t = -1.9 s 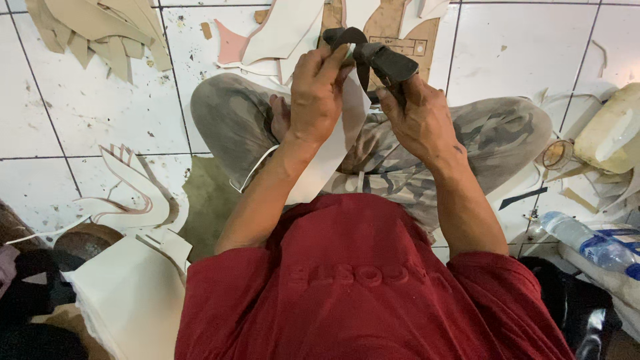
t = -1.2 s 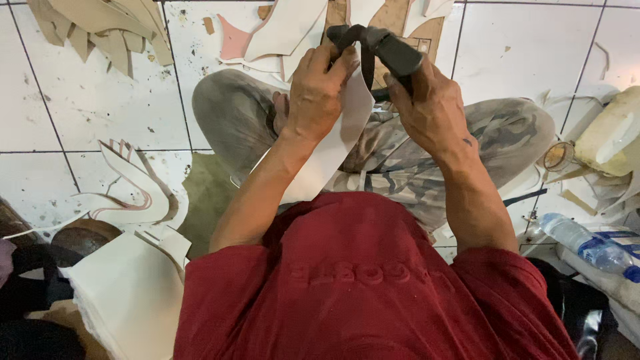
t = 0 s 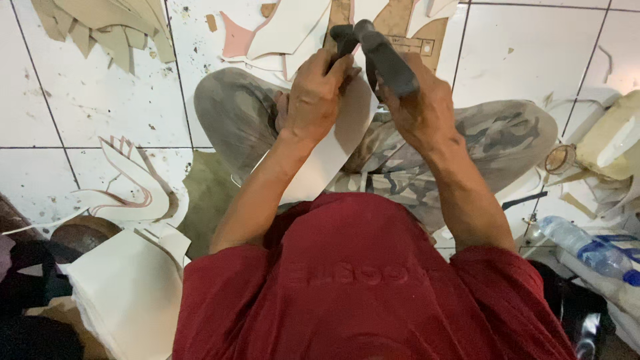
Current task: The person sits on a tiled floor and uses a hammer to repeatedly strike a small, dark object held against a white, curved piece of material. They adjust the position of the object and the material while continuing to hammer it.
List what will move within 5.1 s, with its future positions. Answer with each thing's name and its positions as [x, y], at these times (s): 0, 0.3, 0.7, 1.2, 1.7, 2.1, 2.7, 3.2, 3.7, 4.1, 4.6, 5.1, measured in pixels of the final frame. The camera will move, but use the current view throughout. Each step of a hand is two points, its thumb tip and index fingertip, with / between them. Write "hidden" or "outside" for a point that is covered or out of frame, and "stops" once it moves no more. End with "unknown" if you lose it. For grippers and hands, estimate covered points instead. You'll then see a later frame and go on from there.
dark cobbler's hammer: [388, 64] [399, 55] [393, 55] [385, 64] [382, 67] [397, 64] [380, 79] [391, 79] [371, 87] [379, 93] [450, 75] [548, 61]
white leather shoe piece with pink lining: [338, 138] [348, 135] [346, 136] [347, 136] [348, 136] [353, 136] [351, 135] [349, 137] [348, 138] [352, 136] [366, 122] [473, 68]
left hand: [345, 73]/[351, 61] [363, 59]/[362, 50] [352, 70]/[356, 54] [357, 69]/[354, 57] [348, 76]/[351, 64] [358, 68]/[360, 62] [347, 78]/[351, 68] [355, 78]/[346, 73] [342, 84]/[345, 75] [345, 84]/[339, 91] [351, 148]/[345, 133] [385, 133]/[381, 119]
right hand: [379, 85]/[396, 73] [393, 68]/[407, 58] [388, 72]/[401, 62] [384, 82]/[401, 72] [382, 87]/[397, 79] [389, 85]/[405, 78] [386, 101]/[396, 84] [382, 91]/[396, 83] [381, 102]/[390, 91] [381, 105]/[387, 96] [423, 92]/[423, 86] [496, 60]/[529, 37]

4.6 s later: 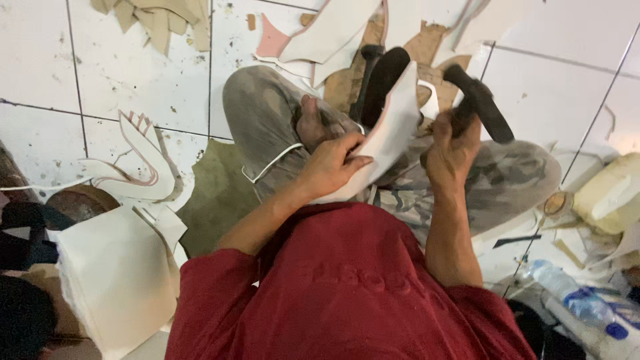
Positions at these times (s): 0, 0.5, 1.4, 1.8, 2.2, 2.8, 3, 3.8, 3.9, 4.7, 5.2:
dark cobbler's hammer: [472, 105] [564, 106] [422, 107] [435, 102] [427, 93] [415, 98] [421, 92] [419, 96] [418, 99] [414, 100] [404, 109]
white leather shoe piece with pink lining: [388, 135] [496, 101] [437, 76] [435, 71] [439, 67] [434, 72] [437, 69] [434, 72] [432, 71] [429, 76] [428, 78]
left hand: [370, 158]/[366, 143] [405, 148]/[402, 135] [393, 91]/[395, 76] [396, 93]/[394, 87] [398, 94]/[400, 77] [384, 98]/[391, 82] [380, 100]/[387, 88] [384, 98]/[397, 81] [376, 102]/[393, 86] [378, 103]/[385, 92] [383, 98]/[381, 97]
right hand: [444, 117]/[444, 111] [517, 98]/[549, 83] [412, 124]/[423, 108] [422, 118]/[432, 116] [419, 110]/[434, 92] [417, 116]/[429, 108] [415, 110]/[429, 103] [417, 116]/[429, 109] [417, 117]/[427, 104] [412, 117]/[423, 109] [407, 120]/[417, 120]

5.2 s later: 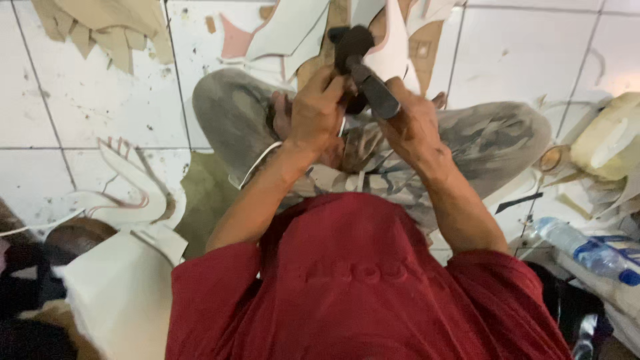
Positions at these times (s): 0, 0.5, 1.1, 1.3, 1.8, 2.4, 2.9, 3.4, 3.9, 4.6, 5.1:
dark cobbler's hammer: [375, 91] [372, 104] [378, 100] [376, 101] [367, 109] [365, 106] [381, 105] [380, 91] [394, 95] [461, 43] [449, 54]
left hand: [350, 84]/[347, 83] [353, 89]/[347, 89] [346, 93]/[342, 95] [350, 92]/[343, 87] [347, 93]/[339, 96] [341, 90]/[340, 100] [338, 94]/[342, 93] [345, 87]/[343, 86] [350, 85]/[348, 88] [358, 87]/[350, 74] [379, 94]/[382, 85]
right hand: [380, 102]/[390, 101] [407, 94]/[408, 102] [375, 110]/[388, 101] [378, 106]/[387, 104] [377, 114]/[382, 104] [369, 113]/[381, 103] [446, 100]/[458, 106] [380, 97]/[392, 97] [419, 96]/[426, 98] [433, 57]/[439, 64] [450, 43]/[432, 58]

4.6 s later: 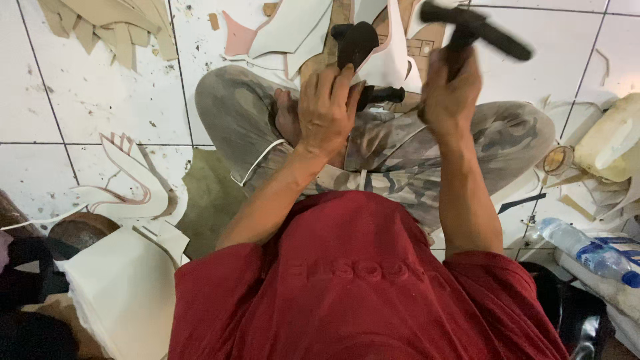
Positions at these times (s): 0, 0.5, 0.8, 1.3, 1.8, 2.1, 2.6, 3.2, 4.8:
dark cobbler's hammer: [464, 40] [452, 51] [440, 53] [431, 56] [437, 61] stops
white leather shoe piece with pink lining: [386, 62] [393, 48] [400, 88] [375, 100] [375, 117] [371, 130] [403, 125] [403, 132] hidden
left hand: [360, 83]/[351, 71] [381, 91]/[384, 82] [389, 80]/[383, 51] [359, 75]/[351, 41] [371, 93]/[368, 64] [380, 105]/[386, 80] [394, 102]/[396, 75] [402, 104]/[406, 100] [288, 60]/[286, 54]
right hand: [435, 54]/[442, 61] [453, 40]/[434, 55] [433, 54]/[429, 64] [441, 56]/[456, 51] [402, 106]/[390, 106] [396, 102]/[397, 96] [431, 99]/[417, 90] [427, 93]/[415, 91] outside

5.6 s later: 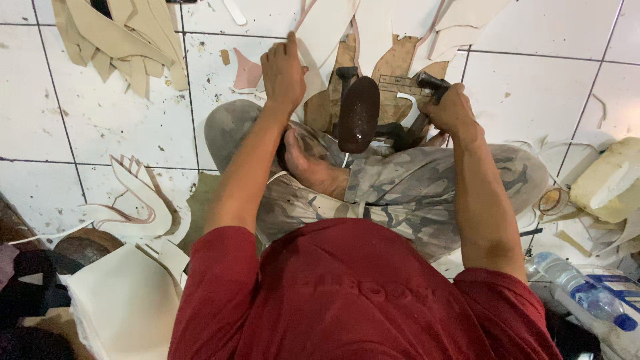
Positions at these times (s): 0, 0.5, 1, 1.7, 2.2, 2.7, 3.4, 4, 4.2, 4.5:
dark cobbler's hammer: [430, 100] [440, 100] [462, 100] [403, 143] [391, 145] [397, 135] [401, 128] [389, 122] [383, 122] [399, 127]
white leather shoe piece with pink lining: [318, 35] [319, 33] [323, 82] [331, 167] [342, 175] [345, 175] [336, 179] stops
left hand: [305, 65]/[292, 33] [305, 49]/[294, 33] unknown
right hand: [420, 104]/[450, 97] [437, 93]/[461, 88] [452, 96]/[467, 91] [393, 153]/[406, 122] [383, 154]/[396, 123] [385, 144]/[401, 112] [393, 136]/[404, 104] [385, 132]/[398, 101] [384, 131]/[388, 107] [387, 132]/[398, 100]

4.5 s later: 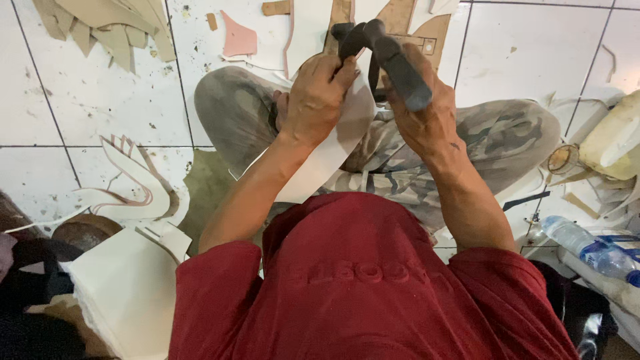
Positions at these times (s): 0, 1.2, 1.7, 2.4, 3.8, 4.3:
dark cobbler's hammer: [399, 70] [394, 68] [376, 83] [372, 90] [383, 90] [362, 95]
left hand: [345, 68]/[349, 62] [346, 70]/[352, 61] [341, 79]/[348, 71] [341, 88]/[347, 73] [339, 86]/[344, 84] [333, 88]/[333, 93]
right hand: [386, 83]/[396, 46] [381, 82]/[401, 76] [382, 96]/[392, 84] [379, 104]/[389, 91] [373, 94]/[384, 85] [371, 107]/[374, 96]

